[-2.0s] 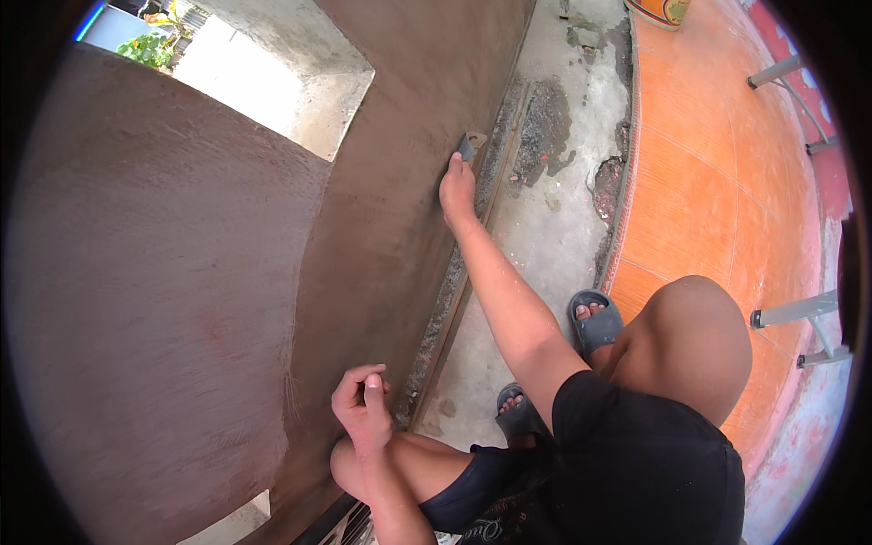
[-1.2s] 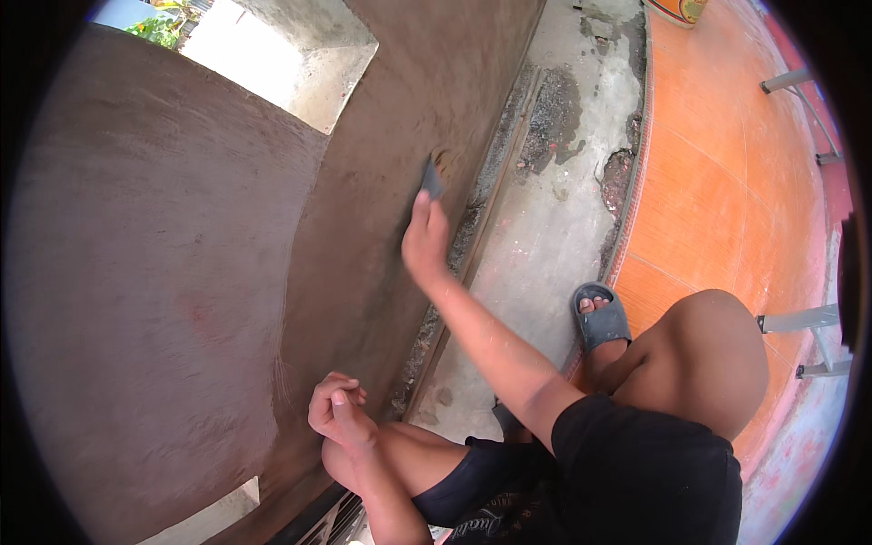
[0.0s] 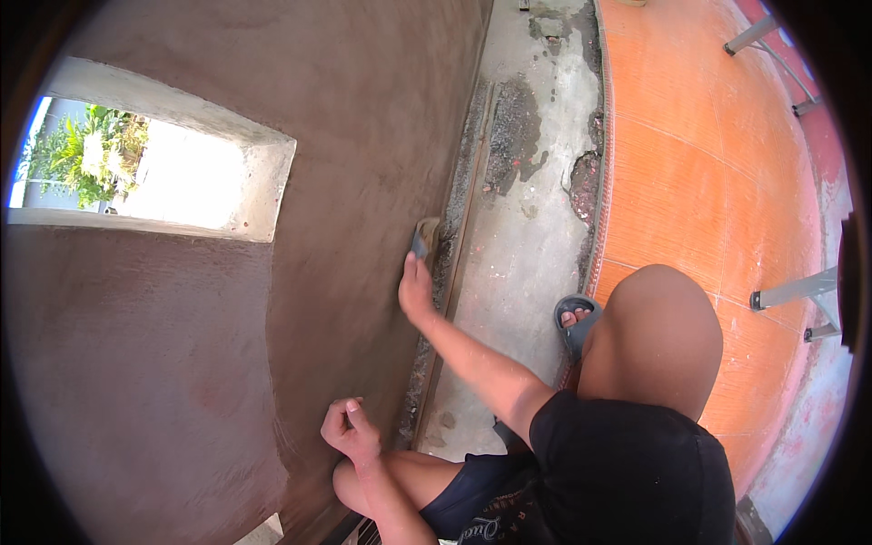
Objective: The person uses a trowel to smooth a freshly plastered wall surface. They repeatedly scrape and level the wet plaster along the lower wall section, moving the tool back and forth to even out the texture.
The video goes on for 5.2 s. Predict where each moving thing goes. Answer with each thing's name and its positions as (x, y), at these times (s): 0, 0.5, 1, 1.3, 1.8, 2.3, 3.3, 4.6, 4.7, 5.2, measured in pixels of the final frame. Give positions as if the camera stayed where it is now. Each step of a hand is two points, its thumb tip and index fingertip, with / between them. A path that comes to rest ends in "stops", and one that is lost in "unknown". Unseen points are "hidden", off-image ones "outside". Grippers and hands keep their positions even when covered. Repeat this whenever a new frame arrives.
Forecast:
dark gray flexible plaster smoothing sheet: (424, 238) (432, 234) (385, 248) (384, 198) (389, 196) (498, 153) (168, 188) (326, 493) (359, 482) (404, 498)
left hand: (349, 402)/(359, 409) (347, 398)/(353, 400) (348, 412)/(352, 410) (341, 429)/(347, 430) (337, 440)/(348, 436) (379, 428)/(386, 429) outside unknown
right hand: (410, 261)/(403, 268) (419, 256)/(410, 261) (372, 289)/(374, 265) (359, 262)/(365, 228) (369, 257)/(375, 223) (475, 181)/(474, 172) (247, 24)/(170, 92) (287, 468)/(310, 473) (308, 444)/(331, 459) (347, 464)/(365, 475)

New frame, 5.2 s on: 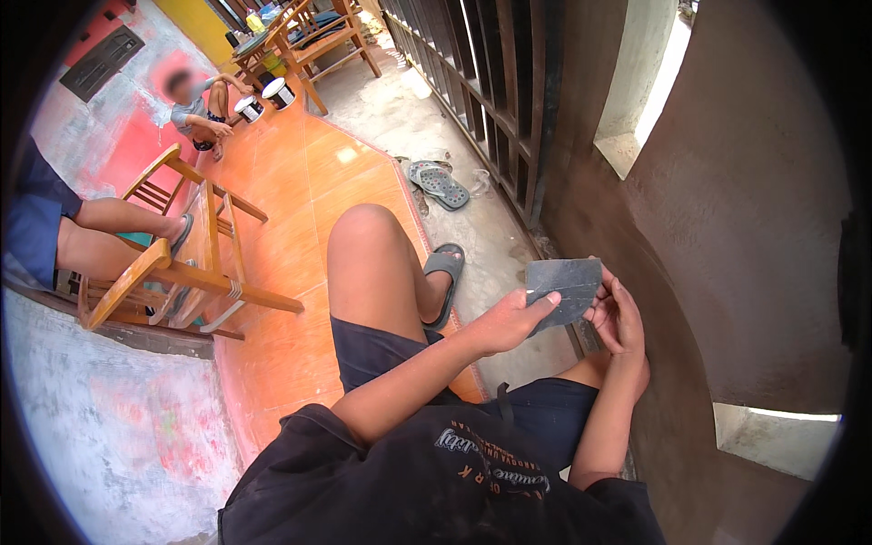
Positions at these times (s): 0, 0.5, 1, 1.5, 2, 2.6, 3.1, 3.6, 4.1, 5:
dark gray flexible plaster smoothing sheet: (564, 289) (520, 272) (560, 275) (608, 225) (570, 187) (565, 135) (563, 145) (566, 179) (566, 180) (569, 169)
left hand: (557, 299)/(557, 302) (530, 273)/(532, 278) (569, 268)/(569, 286) (592, 197)/(604, 211) (579, 166)/(571, 179) (566, 130)/(573, 132) (567, 138)/(576, 141) (567, 166)/(574, 172) (567, 159)/(575, 162) (574, 160)/(582, 164)
right hand: (613, 281)/(590, 267) (558, 290)/(556, 289) (529, 330)/(535, 318) (535, 313)/(534, 301) (535, 312)/(534, 304) (537, 308)/(540, 306) (540, 309)/(540, 305) (543, 309)/(542, 309) (545, 309)/(546, 307) (551, 308)/(548, 302)

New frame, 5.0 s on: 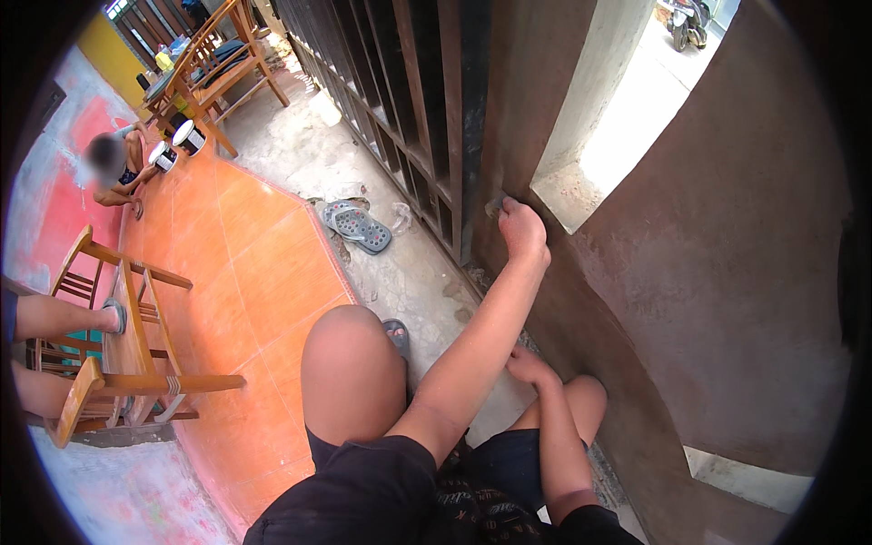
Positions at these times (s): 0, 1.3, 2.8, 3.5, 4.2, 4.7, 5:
dark gray flexible plaster smoothing sheet: (499, 207) (505, 208) (514, 236) (468, 365) (462, 278) (507, 231) (523, 207)
left hand: (504, 198)/(514, 196) (512, 207)/(521, 207) (522, 236)/(533, 237) (449, 342)/(474, 351) (468, 287)/(475, 295) (520, 229)/(531, 231) (534, 224)/(542, 228)
right hand: (497, 354)/(493, 346) (495, 354)/(492, 347) (499, 345)/(497, 342) (497, 368)/(479, 351) (538, 331)/(546, 319) (535, 334)/(538, 311) (560, 352)/(554, 320)

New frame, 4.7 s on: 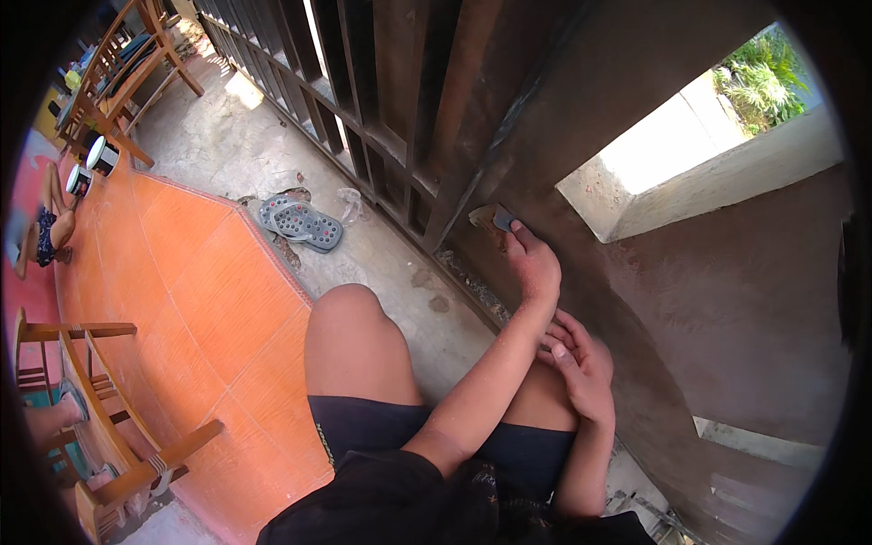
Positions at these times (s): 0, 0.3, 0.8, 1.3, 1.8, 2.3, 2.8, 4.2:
dark gray flexible plaster smoothing sheet: (496, 221) (515, 192) (470, 247) (482, 233) (496, 201) (478, 226) (509, 327) (575, 282)
left hand: (515, 220)/(522, 216) (533, 214)/(537, 214) (492, 228)/(497, 224) (502, 239)/(499, 231) (503, 234)/(487, 218) (502, 241)/(491, 229) (530, 309)/(518, 305) (590, 292)/(564, 257)
right hand: (556, 344)/(550, 314) (607, 378)/(584, 334) (632, 382)/(595, 342) (554, 289)/(532, 273) (579, 275)/(541, 255) (565, 268)/(536, 257) (524, 345)/(512, 310) (623, 398)/(605, 363)

